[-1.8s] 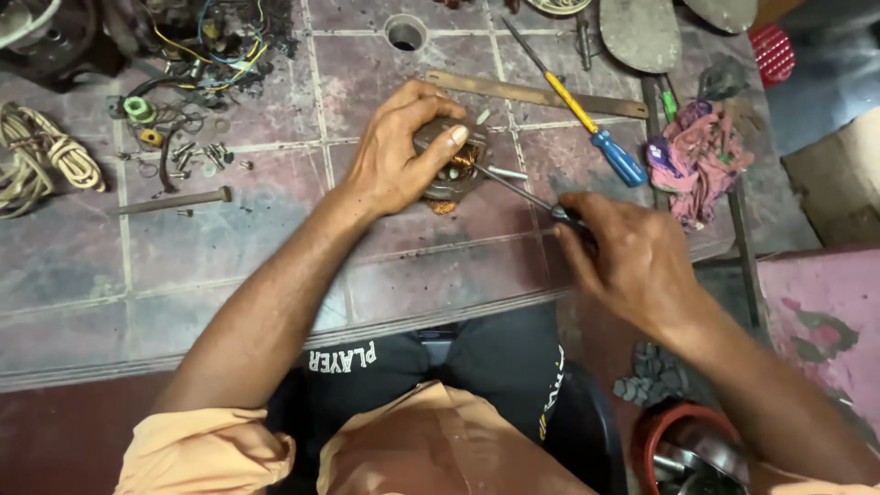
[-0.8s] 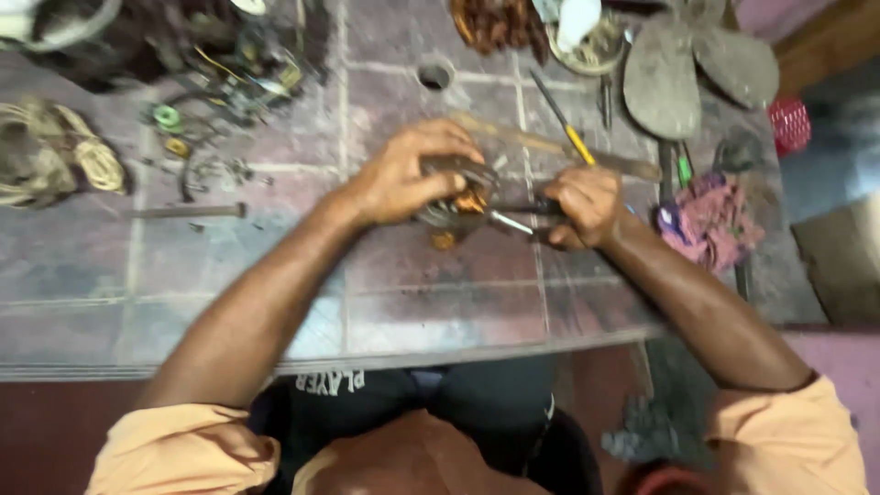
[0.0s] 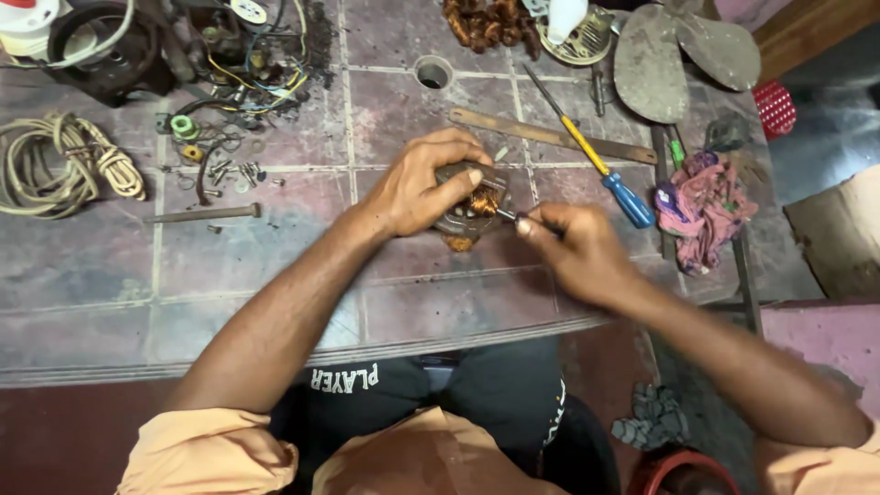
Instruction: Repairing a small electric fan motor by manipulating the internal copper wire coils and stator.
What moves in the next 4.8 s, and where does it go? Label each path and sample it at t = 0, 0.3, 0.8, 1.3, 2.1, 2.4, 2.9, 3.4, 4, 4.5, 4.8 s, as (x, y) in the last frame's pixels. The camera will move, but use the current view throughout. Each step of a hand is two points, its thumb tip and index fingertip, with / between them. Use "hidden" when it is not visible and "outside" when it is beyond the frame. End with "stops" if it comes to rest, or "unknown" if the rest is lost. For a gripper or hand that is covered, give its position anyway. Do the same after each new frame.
metal fan motor stator housing: (470, 201) (470, 205) (472, 193) (463, 190) (461, 184) (462, 174) (457, 176) (453, 183) (450, 174) (451, 174) (468, 190)
black-handled screwdriver: (523, 221) (510, 234) (548, 227) (571, 217) (565, 196) (558, 192) (530, 176) (537, 178) (531, 172) (508, 150) (569, 184)
copper wire coil: (483, 202) (482, 208) (488, 194) (477, 183) (471, 181) (476, 175) (464, 168) (468, 175) (468, 164) (484, 171) (496, 184)
left hand: (473, 181)/(482, 163) (475, 182)/(485, 168) (474, 174)/(480, 154) (459, 162)/(468, 154) (458, 161)/(469, 153) (463, 164)/(474, 149) (450, 159)/(477, 150) (452, 152)/(472, 145) (452, 151)/(479, 144) (438, 159)/(475, 146) (465, 177)/(479, 154)
right hand: (524, 230)/(525, 232) (512, 251)/(519, 232) (557, 243)/(565, 228) (581, 229)/(595, 214) (600, 199)/(577, 155) (561, 209)/(584, 193) (540, 181)/(547, 165) (550, 190)/(549, 166) (543, 192)/(537, 158) (508, 148)/(505, 130) (578, 195)/(576, 169)

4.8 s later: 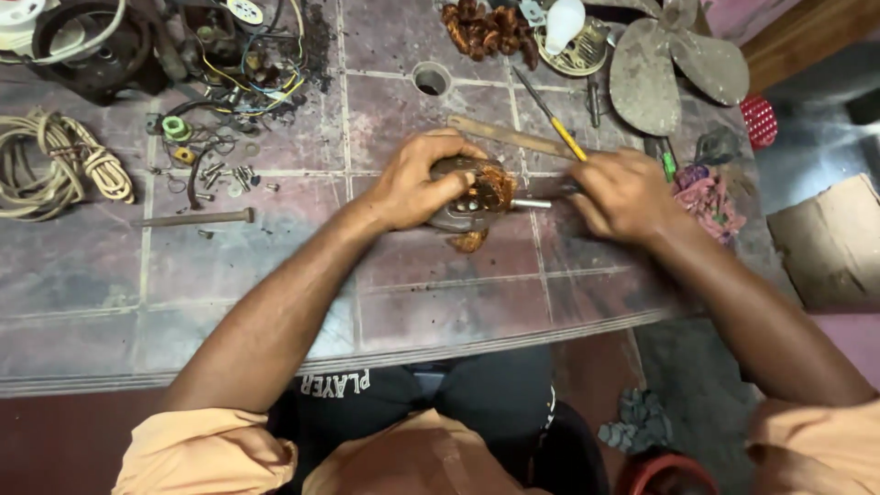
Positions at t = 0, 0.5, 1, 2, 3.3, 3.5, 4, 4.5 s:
metal fan motor stator housing: (465, 194) (471, 188) (480, 194) (484, 185) (474, 170) (475, 163) (478, 186) (489, 185)
black-handled screwdriver: (564, 188) (625, 248) (559, 246) (506, 238) (502, 221) (497, 212) (565, 213) (565, 243)
copper wire coil: (494, 188) (498, 172) (509, 183) (514, 180) (502, 142) (497, 129) (491, 152) (508, 151)
left hand: (463, 182)/(476, 159) (472, 160)/(470, 151) (472, 173)/(480, 151) (488, 180)/(485, 142) (484, 164)/(479, 115) (480, 148)/(479, 108) (488, 171)/(488, 133) (510, 175)/(496, 124)
right hand: (572, 199)/(571, 174) (640, 262)/(639, 237) (579, 275)/(575, 240) (503, 265)/(509, 238) (499, 231)/(487, 250) (488, 224)/(485, 250) (554, 235)/(536, 230) (566, 267)/(572, 230)

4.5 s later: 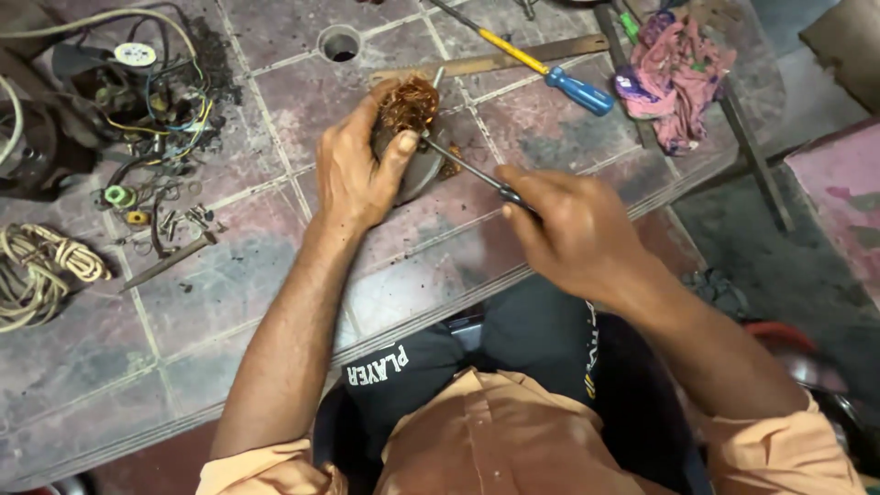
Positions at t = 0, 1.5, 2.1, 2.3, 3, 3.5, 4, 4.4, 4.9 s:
metal fan motor stator housing: (406, 151) (403, 167) (408, 174) (409, 175) (381, 121) (334, 151) (338, 150) (340, 155) (310, 207)
black-handled screwdriver: (498, 187) (468, 155) stops
copper wire coil: (410, 106) (428, 143) (455, 164) (446, 164) (427, 138) (327, 205) (348, 180) (365, 174) (355, 196)
left hand: (416, 134)/(391, 80) (428, 160)/(403, 110) (420, 173)/(416, 123) (422, 172)/(415, 122) (411, 131)/(348, 73) (353, 135)/(324, 94) (360, 129)/(328, 89) (369, 144)/(345, 91) (291, 187)/(280, 182)
right hand: (511, 211)/(502, 169) (442, 146)/(444, 133) (459, 133)/(459, 123) (466, 146)/(446, 124) (446, 97)/(440, 142) (347, 177)/(337, 209) (370, 177)/(391, 164) (393, 156)/(415, 190) (447, 162)/(440, 140)

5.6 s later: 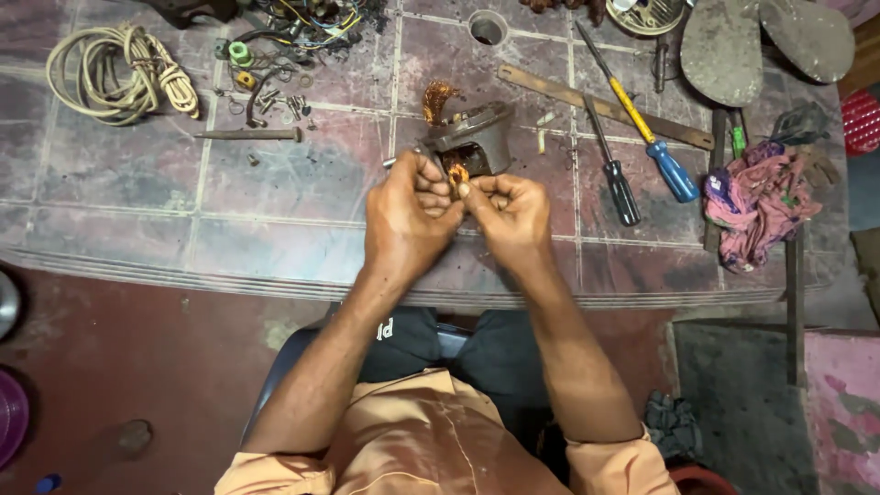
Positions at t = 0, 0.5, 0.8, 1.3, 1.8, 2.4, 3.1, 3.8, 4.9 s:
left hand: (464, 194)/(436, 182) (431, 193)/(424, 175) (458, 179)/(435, 175) (427, 174)/(426, 187) (446, 189)/(441, 194) (442, 197)/(437, 200) (449, 204)/(452, 204) (438, 201)/(433, 192) (472, 148)/(399, 46)
right hand: (464, 189)/(463, 187) (493, 180)/(488, 184) (475, 186)/(471, 179) (487, 172)/(486, 178) (469, 203)/(471, 191) (496, 184)/(496, 180) (469, 207)/(476, 199) (509, 149)/(511, 144) (481, 188)/(484, 175)

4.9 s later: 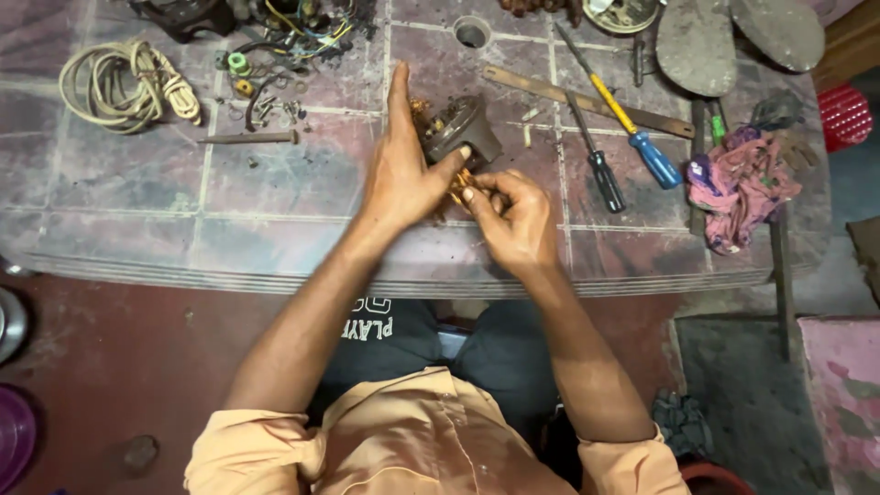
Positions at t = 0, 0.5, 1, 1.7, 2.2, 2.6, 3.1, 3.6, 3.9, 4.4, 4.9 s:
metal fan motor stator housing: (459, 133) (483, 113) (497, 115) (488, 120) (495, 118) (519, 135) (531, 127) (531, 118) (530, 110) (538, 112) (537, 118)
copper wire coil: (463, 186) (476, 164) (466, 167) (452, 175) (474, 174) (516, 186) (545, 162) (556, 151) (550, 145) (501, 135) (515, 133)
left hand: (463, 153)/(389, 59) (484, 133)/(477, 56) (497, 121)/(495, 86) (479, 130)/(474, 108) (491, 119)/(474, 101) (521, 149)/(492, 115) (513, 136)/(497, 125) (491, 151)/(498, 135) (501, 143)/(489, 130) (506, 107)/(491, 116) (509, 137)/(504, 127)
right hand: (473, 192)/(476, 180) (497, 165)/(499, 155) (489, 143)/(489, 162) (468, 165)/(477, 195) (520, 156)/(537, 136) (482, 189)/(536, 154) (547, 163)/(553, 151) (558, 142)/(558, 166) (549, 144)/(553, 169) (598, 122)/(602, 81) (541, 111)/(528, 79)

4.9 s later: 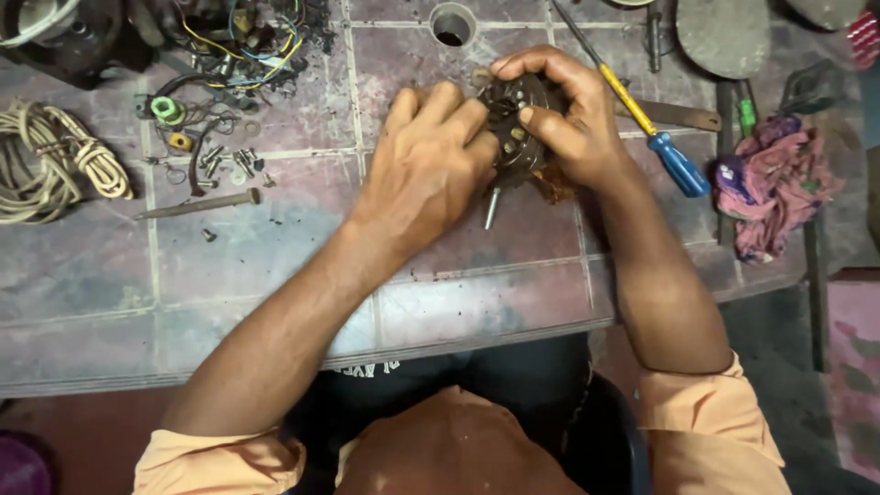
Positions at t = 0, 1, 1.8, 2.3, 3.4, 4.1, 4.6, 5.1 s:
metal fan motor stator housing: (521, 124) (518, 126) (521, 135) (518, 136) (467, 109) (462, 106) (469, 108) (494, 121)
copper wire coil: (495, 158) (476, 152) (478, 169) (467, 154) (495, 159) (493, 160) (486, 158) (498, 156)
left hand: (487, 167)/(480, 156) (465, 164)/(473, 124) (490, 201)/(486, 153) (497, 173)/(489, 157) (501, 163)/(484, 169) (500, 169)/(482, 174) (459, 189)/(423, 148) (467, 145)/(544, 70)
right hand: (526, 121)/(508, 79) (529, 105)/(513, 73) (531, 112)/(513, 79) (532, 118)/(510, 85) (449, 86)/(472, 51) (443, 82)/(458, 59) (491, 108)/(530, 47) (558, 208)/(570, 180)

